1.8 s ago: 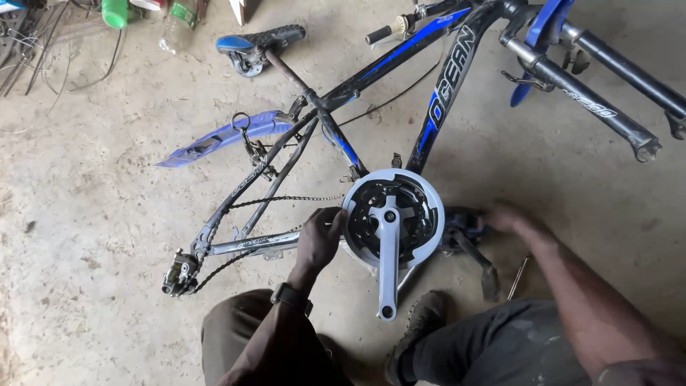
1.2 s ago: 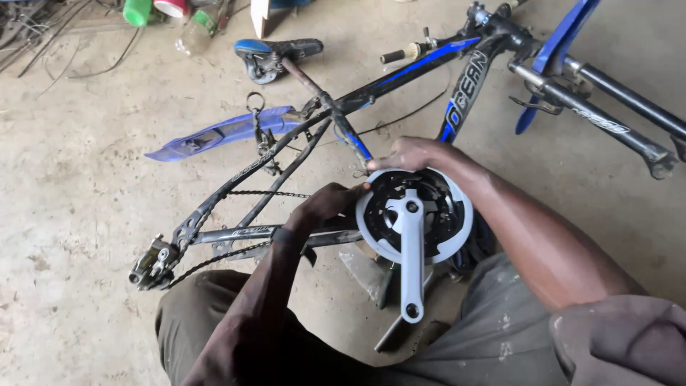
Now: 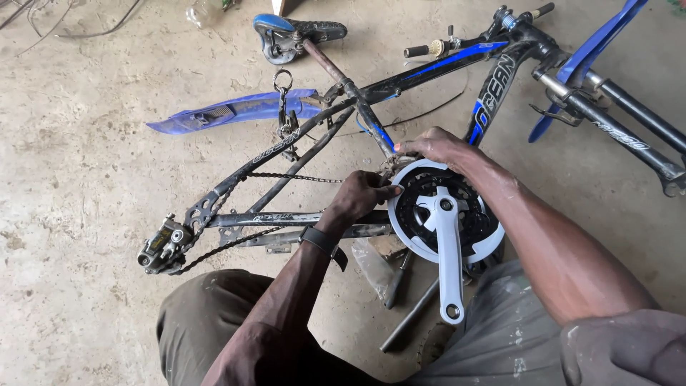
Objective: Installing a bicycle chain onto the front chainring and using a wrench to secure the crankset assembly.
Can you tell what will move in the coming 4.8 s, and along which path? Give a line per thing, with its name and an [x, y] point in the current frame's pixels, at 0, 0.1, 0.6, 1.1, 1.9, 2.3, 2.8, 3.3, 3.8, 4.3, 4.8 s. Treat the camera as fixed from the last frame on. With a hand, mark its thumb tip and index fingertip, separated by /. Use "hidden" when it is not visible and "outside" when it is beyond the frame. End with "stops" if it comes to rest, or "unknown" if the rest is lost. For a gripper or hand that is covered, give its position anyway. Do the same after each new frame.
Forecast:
bicycle chain: [305, 178] [306, 178] [313, 177] [318, 179] [311, 182] [305, 182] [309, 184] [301, 185] [295, 182] [302, 192] [318, 183]
left hand: [398, 191]/[389, 194] [397, 190]/[389, 194] [395, 187]/[386, 192] [399, 190]/[390, 198] [384, 182]/[382, 197] [385, 181]/[390, 188] [386, 182]/[393, 191] [381, 189]/[384, 192] [381, 174]/[384, 173] [385, 170]/[383, 169] [307, 178]/[299, 175]
right hand: [404, 149]/[416, 156] [404, 149]/[416, 156] [400, 150]/[411, 148] [403, 145]/[409, 146] [400, 154]/[412, 165] [410, 140]/[418, 159] [399, 138]/[411, 163] [395, 149]/[408, 165] [390, 151]/[407, 167] [396, 133]/[395, 143] [392, 166]/[396, 170]

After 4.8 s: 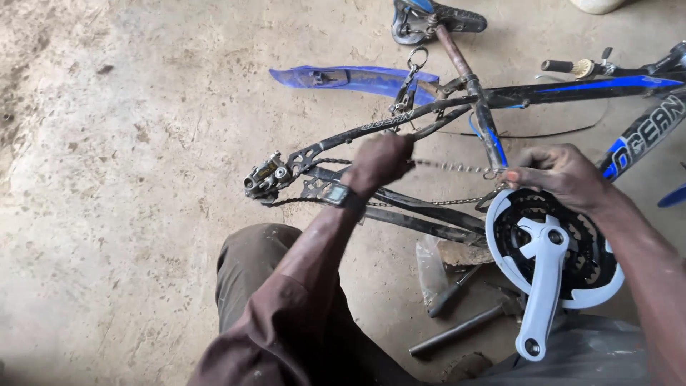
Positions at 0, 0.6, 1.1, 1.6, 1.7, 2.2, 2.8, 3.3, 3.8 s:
bicycle chain: [445, 166] [371, 228] [394, 224] [396, 245] [399, 242] [396, 234] [403, 214] [423, 244] [422, 285]
left hand: [412, 161]/[405, 155] [433, 272]/[418, 287] [473, 252]/[462, 263] [508, 270]/[506, 274] [519, 272]/[517, 275] [531, 243]/[524, 225] [503, 210]/[500, 214] [594, 280]/[556, 273] outside/[538, 353]
right hand: [510, 176]/[511, 182] [472, 225]/[470, 214] [494, 221]/[496, 204] [532, 209]/[509, 202] [545, 212]/[514, 206] [543, 180]/[542, 173] [560, 158]/[556, 160] [621, 204]/[602, 197] [630, 274]/[626, 247]

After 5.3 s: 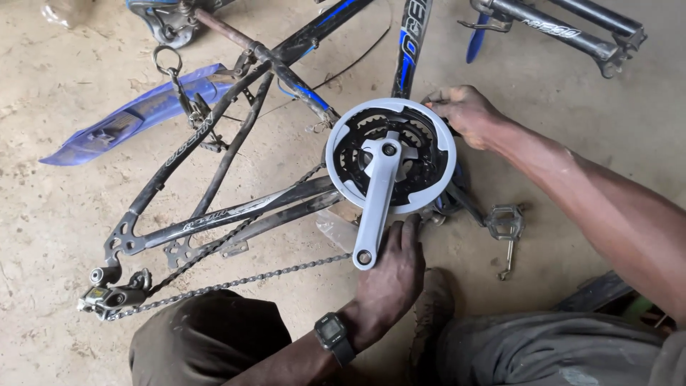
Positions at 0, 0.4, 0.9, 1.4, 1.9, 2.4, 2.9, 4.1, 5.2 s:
bicycle chain: [305, 265] [305, 262] [302, 243] [304, 244] [308, 243] [308, 242] [302, 245] [312, 243] [305, 212]
left hand: [405, 263]/[411, 214] [451, 275]/[453, 259] [329, 132]/[330, 149] [326, 143]/[328, 147] [321, 137]/[327, 138] [324, 150]/[329, 150] [321, 148]/[325, 141] [325, 148]/[325, 159] [326, 148]/[326, 159]
right hand: [425, 112]/[423, 108] [417, 107]/[420, 103] [399, 92]/[402, 98] [368, 95]/[381, 92] [354, 101]/[369, 101] [364, 97]/[372, 94] [383, 96]/[386, 95] [372, 94]/[379, 101] [427, 120]/[420, 129]

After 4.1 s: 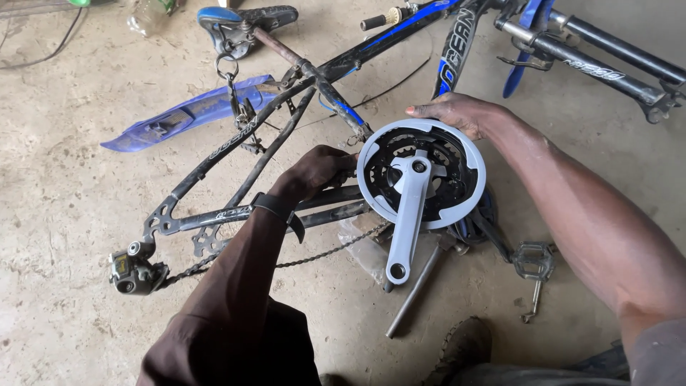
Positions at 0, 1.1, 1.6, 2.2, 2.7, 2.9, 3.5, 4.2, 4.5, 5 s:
bicycle chain: [332, 250] [334, 218] [334, 233] [325, 240] [323, 236] [322, 242] [320, 242] [311, 240] [312, 241] [289, 248]
left hand: [356, 160]/[355, 170] [357, 160]/[356, 171] [360, 164]/[354, 169] [360, 168]/[354, 171] [354, 175]/[349, 171] [354, 176]/[351, 171] [344, 175]/[349, 169] [340, 177]/[347, 168] [326, 178]/[336, 179] [205, 138]/[216, 135]
right hand: [407, 114]/[413, 122] [458, 143]/[450, 152] [469, 163]/[460, 168] [467, 178]/[459, 185] [464, 192]/[458, 191] [458, 194]/[452, 196] [446, 199]/[449, 211] [421, 204]/[426, 214] [461, 231]/[457, 254] [349, 212]/[342, 200]

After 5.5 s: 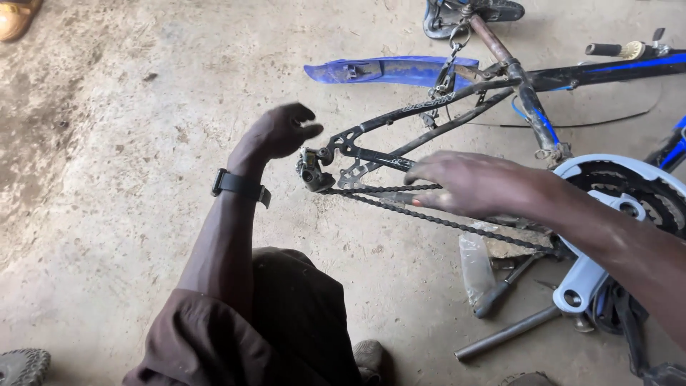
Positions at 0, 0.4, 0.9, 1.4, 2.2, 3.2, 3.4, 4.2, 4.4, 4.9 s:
silver crankset with black chainrings: [622, 214] [622, 214] [622, 214] [622, 214] [622, 214] [622, 214] [628, 219] [632, 222] stops
bicycle chain: [439, 220] [429, 217] [419, 188] [352, 250] [440, 269] [465, 221] [465, 221] [484, 236] [487, 235] [494, 234]
rear derailleur: [314, 169] [309, 166] [326, 167] [340, 166] [338, 168] [306, 172] stops
left hand: [324, 130]/[316, 121] [315, 197]/[317, 147] [348, 197]/[312, 164] [355, 183]/[315, 173] [364, 177]/[319, 170] [418, 202]/[423, 156] [513, 263]/[515, 233] [535, 181]/[533, 182] [534, 179]/[533, 180] [546, 168]/[534, 181]
right hand: [418, 198]/[414, 183] [399, 196]/[401, 187] [382, 187]/[386, 182] [362, 265]/[355, 256] [362, 296]/[355, 250] [641, 141]/[626, 153] [643, 163]/[627, 167] [604, 156]/[599, 155] [597, 157]/[586, 151] [613, 156]/[611, 152]

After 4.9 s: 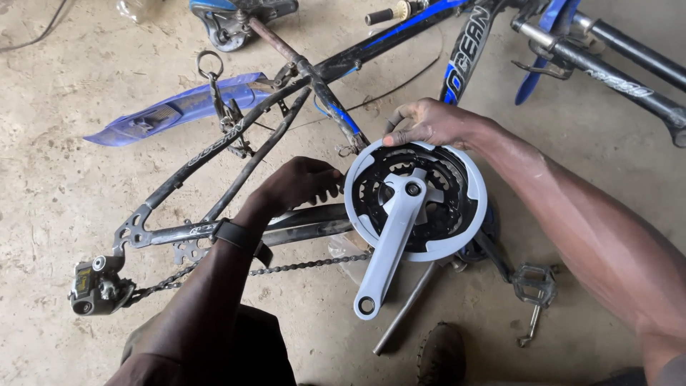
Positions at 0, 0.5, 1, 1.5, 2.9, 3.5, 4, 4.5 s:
bicycle chain: [316, 263] [322, 264] [319, 265] [307, 268] [304, 271] [303, 269] [301, 275] [296, 268]
left hand: [342, 173]/[341, 185] [333, 178]/[335, 186] [360, 166]/[348, 185] [357, 164]/[341, 185] [354, 173]/[339, 193] [348, 185]/[341, 182] [360, 206]/[354, 183] [337, 197]/[337, 183]
right hand: [383, 143]/[387, 134] [394, 134]/[408, 140] [412, 145]/[415, 136] [447, 153]/[456, 147] [475, 201]/[468, 202] [474, 179]/[472, 173] [466, 173]/[461, 166] [469, 190]/[467, 184]

